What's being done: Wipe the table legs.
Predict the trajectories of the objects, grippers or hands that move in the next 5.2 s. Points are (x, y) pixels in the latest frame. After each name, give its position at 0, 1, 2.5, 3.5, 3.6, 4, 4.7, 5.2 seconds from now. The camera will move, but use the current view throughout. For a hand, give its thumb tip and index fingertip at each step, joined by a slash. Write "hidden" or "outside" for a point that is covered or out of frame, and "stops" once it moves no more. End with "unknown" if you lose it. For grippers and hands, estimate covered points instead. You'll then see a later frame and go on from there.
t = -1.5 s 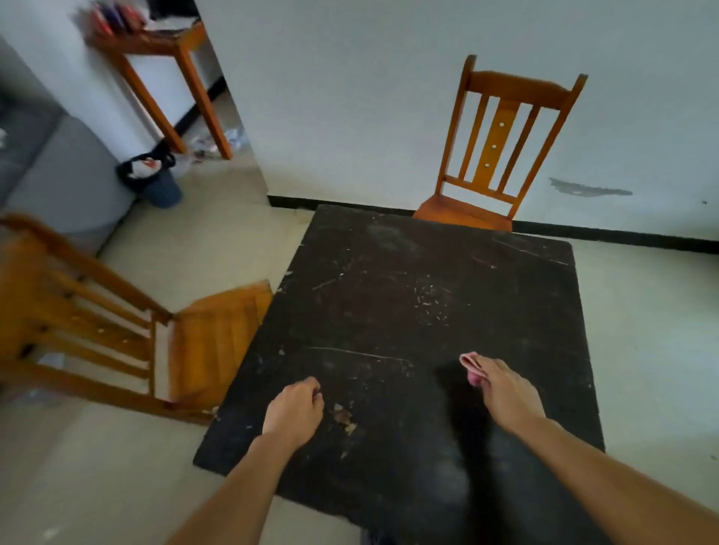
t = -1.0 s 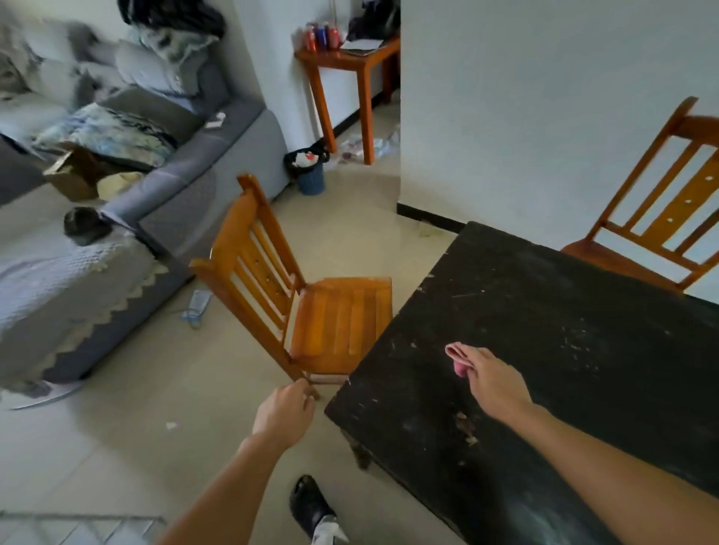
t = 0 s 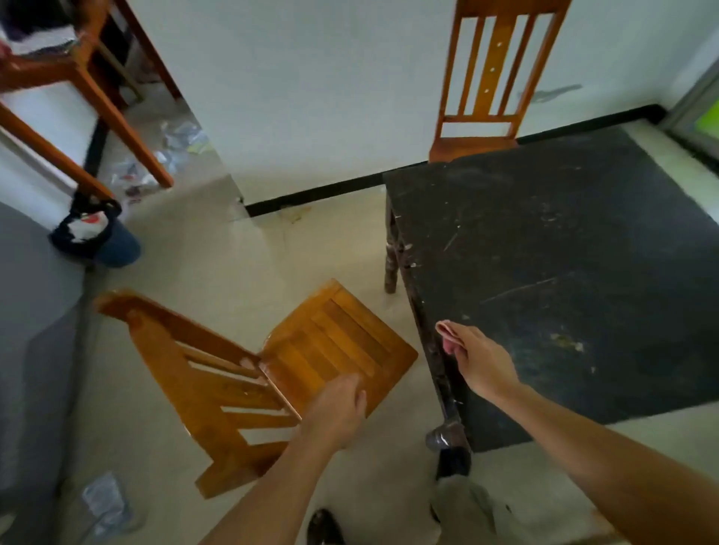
pink cloth: (448, 336) (418, 533) outside (467, 440) (454, 443) (455, 443) (451, 439) (442, 439)
wooden slat-back chair: (281, 376) (276, 371) (329, 373) stops
left hand: (366, 383)/(367, 382) (280, 469)/(280, 458) (385, 470)/(398, 452) (456, 404)/(473, 396) (456, 406)/(473, 398) (435, 408)/(447, 399) (447, 411)/(454, 400) (448, 414)/(457, 397)
right hand: (455, 344)/(445, 327) outside/(415, 526) outside/(428, 541) (449, 440)/(451, 430) (447, 458)/(441, 443) (444, 446)/(448, 440) (448, 447)/(450, 440) (433, 440)/(436, 432)

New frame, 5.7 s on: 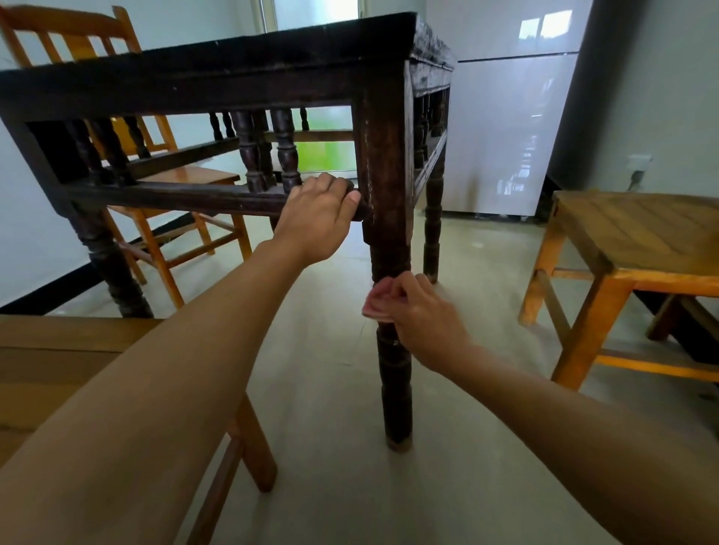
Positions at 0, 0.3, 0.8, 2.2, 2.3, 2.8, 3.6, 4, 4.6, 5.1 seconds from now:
pink cloth: (380, 299) (455, 295) (456, 271) (366, 278) (367, 286) (429, 270) (385, 342) (410, 354) (405, 360) (417, 349)
left hand: (353, 190)/(344, 191) (354, 193)/(345, 195) (353, 192)/(345, 196) (347, 196)/(345, 187) (347, 198)/(345, 189) (348, 198)/(346, 191) (363, 201)/(348, 189) (359, 203)/(347, 191) stops
right hand: (387, 324)/(375, 303) (455, 307)/(451, 291) (451, 259)/(447, 253) (371, 319)/(367, 300) (374, 325)/(367, 304) (448, 281)/(433, 255) (393, 357)/(384, 340) (437, 370)/(415, 351) (417, 358)/(413, 352) (433, 358)/(426, 331)

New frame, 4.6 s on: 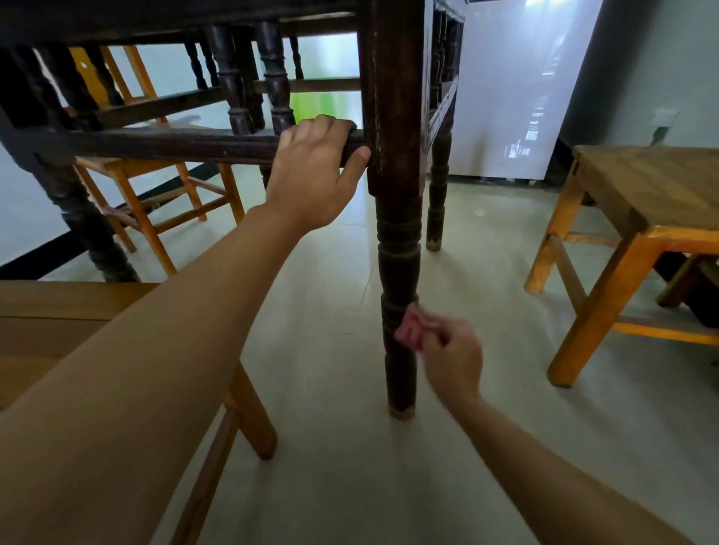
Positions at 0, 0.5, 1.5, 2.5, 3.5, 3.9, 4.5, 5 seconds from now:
pink cloth: (411, 328) (426, 317) (455, 321) (361, 347) (404, 361) (388, 378) (390, 398) (447, 358)
left hand: (363, 144)/(348, 133) (360, 150)/(347, 128) (406, 208)/(385, 196) (403, 226)/(386, 209) (403, 260)/(385, 236) stops
right hand: (425, 326)/(420, 320) (442, 326)/(435, 297) (461, 321)/(457, 299) (375, 369)/(363, 340) (404, 382)/(401, 364) (397, 397)/(388, 383) (394, 416)/(388, 392) (449, 370)/(454, 345)

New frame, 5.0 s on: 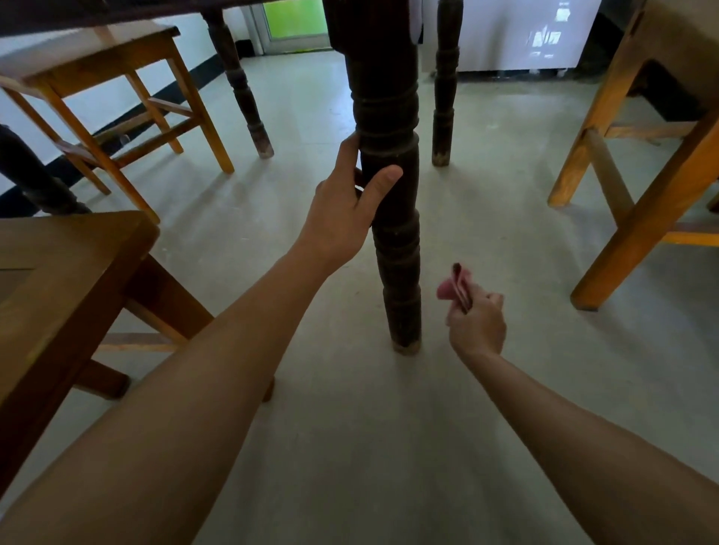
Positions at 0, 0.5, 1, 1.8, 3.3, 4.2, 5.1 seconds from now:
pink cloth: (456, 288) (447, 317) (389, 374) (474, 298) hidden hidden hidden
left hand: (395, 163)/(365, 129) (405, 218)/(380, 190) (403, 218)/(380, 197) (404, 216)/(384, 195) unknown
right hand: (459, 301)/(465, 272) (462, 325)/(461, 311) (389, 373)/(385, 358) (463, 301)/(477, 297) unknown

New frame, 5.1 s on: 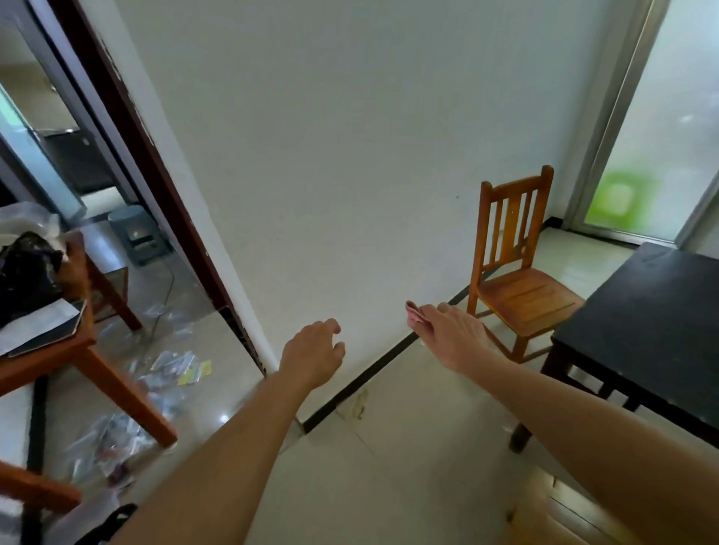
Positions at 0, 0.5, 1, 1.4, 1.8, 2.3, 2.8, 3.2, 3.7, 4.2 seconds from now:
pink cloth: (416, 315) (455, 311) (518, 349) (533, 367) (543, 394) (563, 355) (536, 338) (528, 394) (530, 412) (535, 413)
left hand: (342, 338)/(337, 325) (398, 273)/(399, 269) (489, 280)/(494, 279) (537, 303)/(544, 304) (557, 333)/(575, 328) (563, 328)/(575, 325) (562, 320)/(575, 318) (562, 327)/(575, 320) (545, 367)/(559, 363) (547, 365)/(558, 364)
right hand: (411, 317)/(423, 317) (448, 310)/(459, 313) (515, 344)/(522, 352) (533, 362)/(534, 370) (544, 387)/(551, 395) (557, 356)/(566, 353) (534, 346)/(538, 339) (524, 404)/(527, 394) (529, 415)/(532, 409) (537, 413)/(533, 411)

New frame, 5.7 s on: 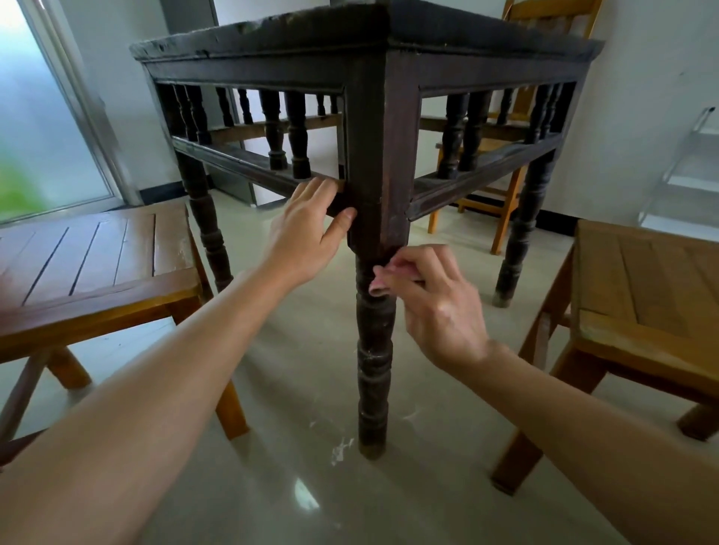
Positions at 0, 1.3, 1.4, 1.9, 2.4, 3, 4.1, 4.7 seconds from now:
pink cloth: (390, 278) (415, 267) (395, 291) (387, 365) (355, 351) (386, 439) (355, 381) (441, 397)
left hand: (351, 209)/(344, 197) (320, 225)/(322, 179) (322, 227)/(321, 180) (326, 231)/(322, 184) (317, 231)/(317, 181) (350, 243)/(329, 211) (385, 275)/(372, 268) (384, 273)/(372, 264)
right hand: (400, 282)/(387, 267) (440, 286)/(425, 265) (406, 311)/(399, 287) (392, 371)/(390, 343) (363, 391)/(350, 368) (387, 442)/(378, 426) (365, 409)/(354, 373) (446, 399)/(430, 389)

